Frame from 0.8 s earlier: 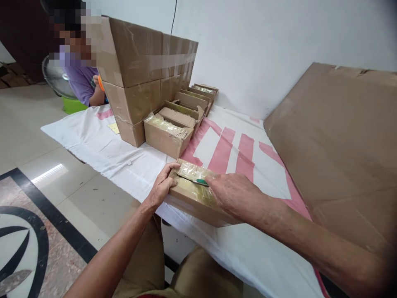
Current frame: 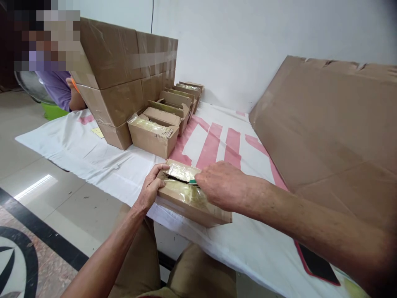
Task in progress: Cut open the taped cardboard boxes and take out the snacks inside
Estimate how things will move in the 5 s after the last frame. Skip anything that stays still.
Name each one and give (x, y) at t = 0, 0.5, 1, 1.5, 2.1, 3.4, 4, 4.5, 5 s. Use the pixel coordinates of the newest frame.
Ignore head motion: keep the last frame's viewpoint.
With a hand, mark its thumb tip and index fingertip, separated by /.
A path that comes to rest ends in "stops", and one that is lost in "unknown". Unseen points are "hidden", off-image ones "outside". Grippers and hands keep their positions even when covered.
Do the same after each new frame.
small taped cardboard box: (191, 195) (194, 195) (195, 196) (195, 196) (191, 201) stops
green utility knife: (196, 182) (221, 209) (241, 231) (244, 238) stops
red snack bag: hidden hidden hidden hidden (191, 194) (185, 176) (188, 233) (191, 256) (227, 173)
left hand: (163, 183)/(168, 169) (162, 183)/(167, 168) (162, 188)/(158, 177) (161, 190)/(158, 177) (150, 192)/(156, 193) (158, 195)/(159, 192) (127, 205)/(168, 187) (151, 238)/(173, 188) (166, 171)/(157, 129)

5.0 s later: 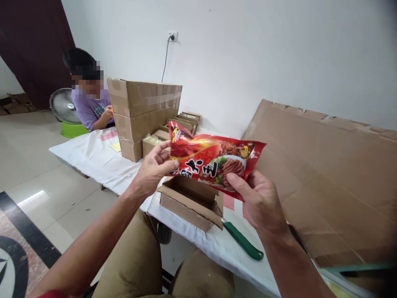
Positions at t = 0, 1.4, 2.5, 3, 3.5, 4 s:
red snack bag: (211, 163) (170, 158) (146, 164) (132, 165) (142, 163) (149, 158)
left hand: (182, 161)/(174, 142) (149, 157)/(147, 146) (129, 164)/(131, 157) (118, 162)/(120, 153) (138, 173)/(138, 164) (155, 172)/(154, 160)
right hand: (228, 172)/(225, 160) (188, 152)/(183, 150) (158, 154)/(159, 161) (136, 160)/(142, 159) (151, 162)/(153, 159) (157, 158)/(160, 157)

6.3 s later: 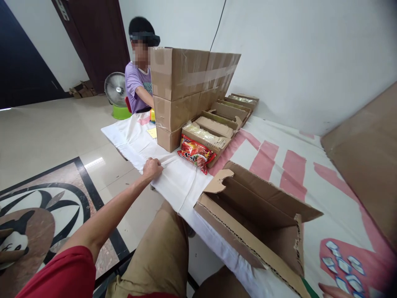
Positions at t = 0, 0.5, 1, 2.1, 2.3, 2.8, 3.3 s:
small taped cardboard box: (254, 219) (254, 219) (254, 219) (254, 219) (254, 219) (254, 219) (285, 242)
left hand: (160, 168)/(160, 166) (163, 168)/(163, 167) (180, 223)/(174, 218) outside outside (189, 229)/(183, 221) (240, 229)/(224, 195)

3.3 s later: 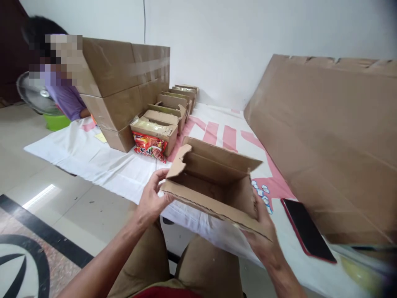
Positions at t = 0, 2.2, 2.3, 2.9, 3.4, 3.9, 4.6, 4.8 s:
small taped cardboard box: (212, 189) hidden (141, 148) (141, 150) (135, 150) stops
small taped cardboard box: hidden hidden hidden (69, 139) (69, 139) (69, 139) (32, 175) (80, 186)
right hand: (229, 214)/(244, 186) (164, 177)/(168, 164) (164, 177)/(168, 164) (165, 177)/(167, 166) (166, 173)/(166, 166) (129, 183)/(126, 176) (87, 231)/(91, 198) (140, 242)/(136, 208)

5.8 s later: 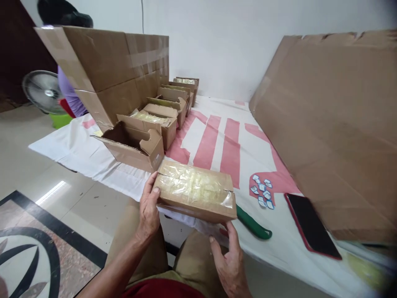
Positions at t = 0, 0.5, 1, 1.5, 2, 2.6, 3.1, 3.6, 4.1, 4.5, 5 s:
green utility knife: (248, 221) (242, 215) (276, 208) (199, 180) (172, 171) (199, 175) (231, 184) (275, 208) (236, 218) stops
small taped cardboard box: (195, 192) (195, 192) (180, 196) (165, 190) (153, 183) (168, 182) (180, 188) (185, 188) (196, 188) (192, 187) (186, 192)
left hand: (155, 185)/(156, 172) (158, 183)/(159, 170) (157, 180)/(156, 165) (161, 176)/(163, 157) (160, 178)/(160, 157) (161, 180)/(163, 161) (160, 181)/(163, 162) (158, 179)/(160, 161) (163, 190)/(160, 176) (163, 192)/(163, 186) (159, 192)/(159, 191)
right hand: (213, 233)/(220, 218) (240, 218)/(237, 207) (278, 208)/(270, 206) (206, 183)/(199, 179) (186, 173)/(184, 174) (214, 180)/(218, 184) (244, 188)/(248, 195) (280, 205)/(272, 199) (240, 201)/(238, 195) (234, 198)/(233, 192) (237, 223)/(227, 222)

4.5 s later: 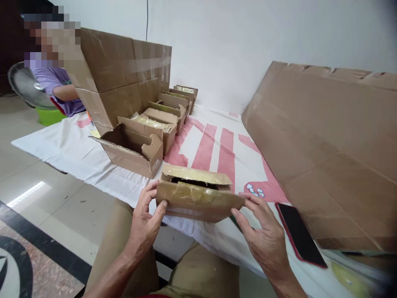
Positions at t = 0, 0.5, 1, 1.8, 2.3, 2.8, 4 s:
small taped cardboard box: (132, 149) (132, 149) (132, 149) (131, 150) (135, 145) hidden (134, 139)
small taped cardboard box: (198, 196) (195, 202) (194, 205) (196, 198) (192, 199) (191, 201) (196, 197)
left hand: (164, 199)/(164, 193) (161, 199)/(160, 198) (161, 202)/(161, 200) (139, 173)/(121, 164) (154, 164)/(138, 153) unknown
right hand: (234, 207)/(233, 201) (238, 233)/(229, 232) (223, 221)/(210, 208) (210, 188)/(206, 177) (209, 191)/(206, 184) (209, 190)/(206, 184) (194, 200)/(189, 188)

